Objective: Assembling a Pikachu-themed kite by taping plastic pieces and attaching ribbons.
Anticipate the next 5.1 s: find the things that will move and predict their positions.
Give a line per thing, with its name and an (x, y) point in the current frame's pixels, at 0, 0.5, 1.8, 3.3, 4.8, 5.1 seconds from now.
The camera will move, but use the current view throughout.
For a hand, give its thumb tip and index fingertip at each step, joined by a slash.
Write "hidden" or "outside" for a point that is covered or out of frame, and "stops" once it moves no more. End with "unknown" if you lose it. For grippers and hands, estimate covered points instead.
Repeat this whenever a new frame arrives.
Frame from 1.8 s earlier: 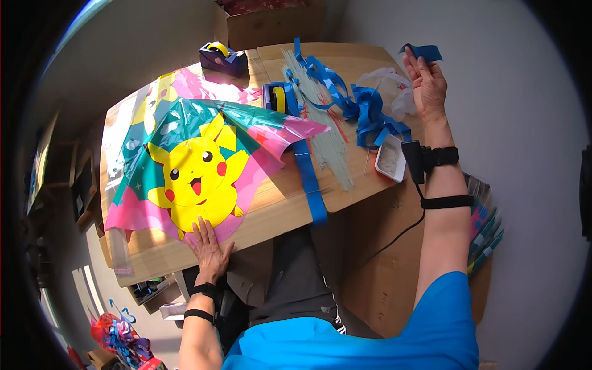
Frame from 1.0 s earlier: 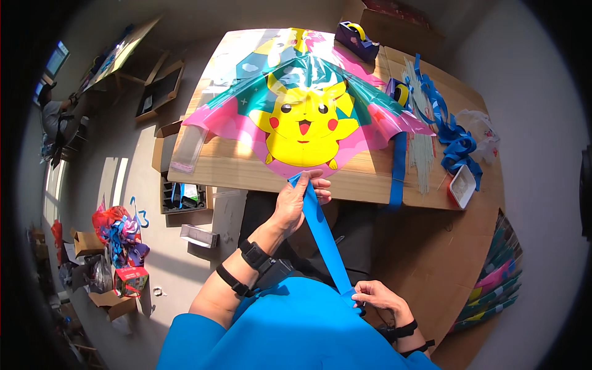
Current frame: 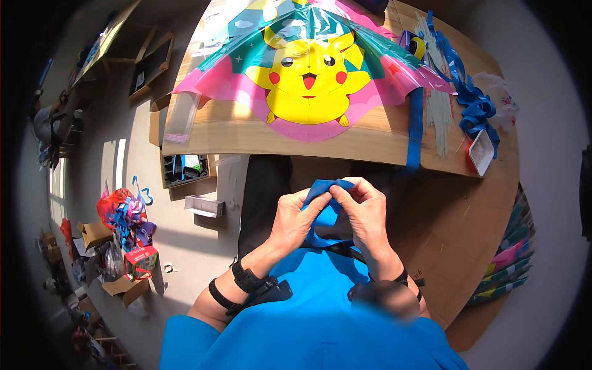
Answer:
blue ribbon: (322, 213) (319, 200) (313, 155) (321, 150) stops
left hand: (325, 194)/(333, 195) (318, 174)/(318, 178) (310, 147)/(311, 154) (303, 167)/(317, 148) stops
right hand: (335, 185)/(333, 184) (331, 179)/(333, 158) (319, 148)/(331, 146) (331, 159)/(327, 140) stops

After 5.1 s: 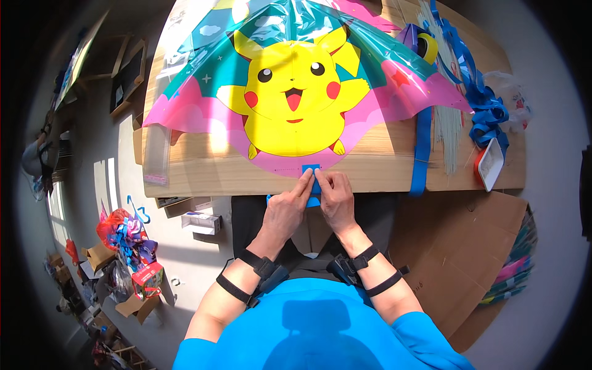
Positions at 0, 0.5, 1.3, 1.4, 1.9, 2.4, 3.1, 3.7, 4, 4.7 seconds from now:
right hand: (322, 186)/(318, 170) (386, 158)/(393, 148) (434, 108)/(433, 105) (434, 86)/(432, 92) (424, 76)/(428, 85) (417, 96)/(422, 105) (417, 96)/(417, 98) (347, 150)/(345, 149) (320, 159)/(321, 158) (317, 160)/(319, 158)

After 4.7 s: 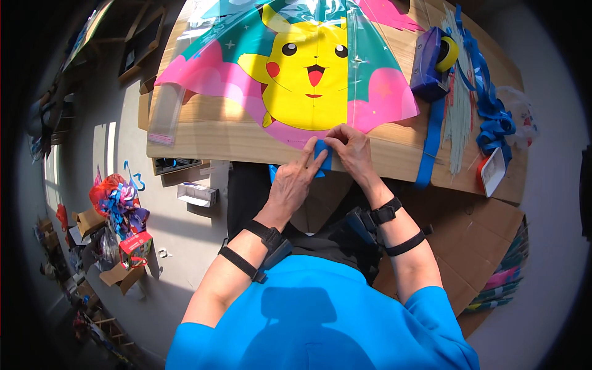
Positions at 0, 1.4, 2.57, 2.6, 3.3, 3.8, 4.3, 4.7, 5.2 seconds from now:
blue ribbon: hidden hidden hidden hidden (293, 214) (282, 222) (301, 204) (347, 200) (357, 213)
blue ribbon: hidden hidden hidden hidden hidden hidden hidden (253, 198) (236, 209)
left hand: (301, 174)/(324, 150) (304, 175)/(323, 150) (303, 182)/(323, 159) (302, 182)/(322, 159) (300, 207)/(310, 198) (282, 211)/(282, 211) (241, 199)/(244, 184) (206, 189)/(213, 190) (155, 216)/(150, 214)
right hand: (329, 139)/(331, 138) (346, 120)/(355, 115) (328, 125)/(344, 119) (329, 124)/(345, 118) (299, 195)/(299, 187) (291, 204)/(290, 204) (315, 195)/(312, 196) (382, 186)/(370, 191) (427, 230)/(418, 240)

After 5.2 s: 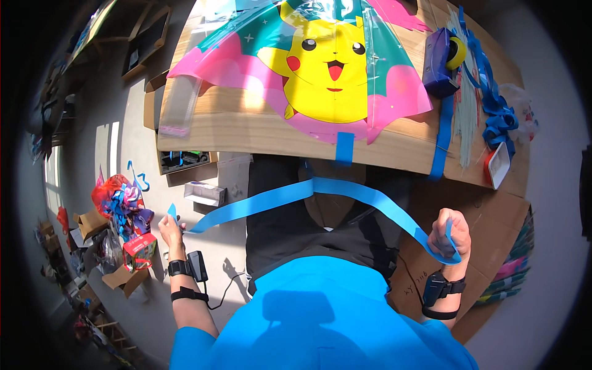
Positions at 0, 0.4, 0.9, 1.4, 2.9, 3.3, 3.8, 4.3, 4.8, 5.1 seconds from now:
blue ribbon: (384, 203) (327, 170) (326, 148) (325, 147) (324, 148) (325, 144) (325, 148) (324, 147) (325, 147) (324, 140)
blue ribbon: (250, 205) (259, 194) stops
left hand: (166, 211)/(160, 209) (298, 169)/(310, 153) (307, 166)/(323, 146) (307, 168)/(321, 145) (305, 171)/(323, 145) stops
right hand: (450, 218)/(441, 228) (334, 155)/(351, 128) (334, 158)/(338, 134) (334, 163)/(329, 139) (332, 161)/(331, 137) stops

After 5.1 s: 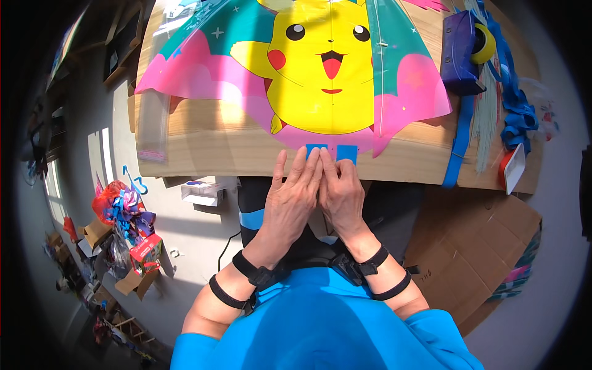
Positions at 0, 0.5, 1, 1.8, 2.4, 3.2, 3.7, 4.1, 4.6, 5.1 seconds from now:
blue ribbon: (316, 151) (315, 172) (311, 163) (314, 166) (316, 164) (320, 159) stops
left hand: (311, 191)/(318, 157) (319, 196)/(311, 155) (315, 189)/(309, 152) (312, 191)/(312, 152) (313, 192)/(312, 154) (322, 185)/(318, 153) (320, 186)/(317, 153) (321, 186)/(316, 152) (320, 187)/(316, 153) (316, 188)/(319, 154)
right hand: (324, 172)/(325, 148) (432, 135)/(431, 127) (455, 64)/(454, 75) (461, 88)/(459, 94) (452, 84)/(452, 87) (328, 136)/(326, 139) (321, 134)/(320, 134) (320, 135)/(319, 134) (320, 133)/(319, 130) (321, 130)/(335, 121)

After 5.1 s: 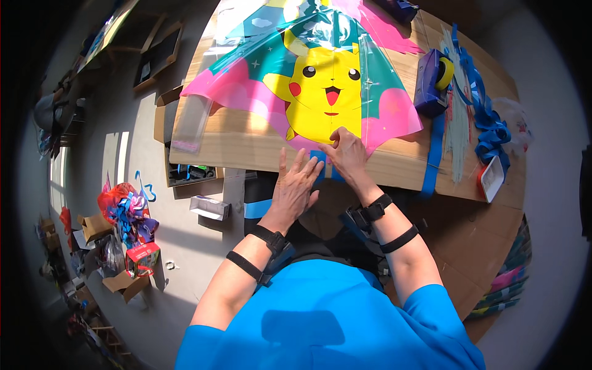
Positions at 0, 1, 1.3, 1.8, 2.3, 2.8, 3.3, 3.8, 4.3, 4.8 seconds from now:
Pikachu kite sheet: (331, 78) (331, 78) (331, 78) (342, 94) (303, 62) (312, 68) stops
left hand: (316, 192)/(320, 162) (322, 182)/(318, 159) (334, 171)/(321, 140) (342, 157)/(350, 143) (244, 114)/(251, 89) (382, 151)/(392, 122) (385, 153)/(387, 123) (385, 153)/(389, 126) (385, 153)/(390, 127) (384, 154)/(393, 130)
right hand: (322, 145)/(333, 139) (352, 145)/(363, 142) (370, 138)/(375, 136) (457, 158)/(458, 153) (398, 149)/(401, 149) (404, 152)/(411, 151) (401, 157)/(407, 160) (400, 149)/(400, 153) (401, 154)/(407, 153) (406, 151)/(412, 143)

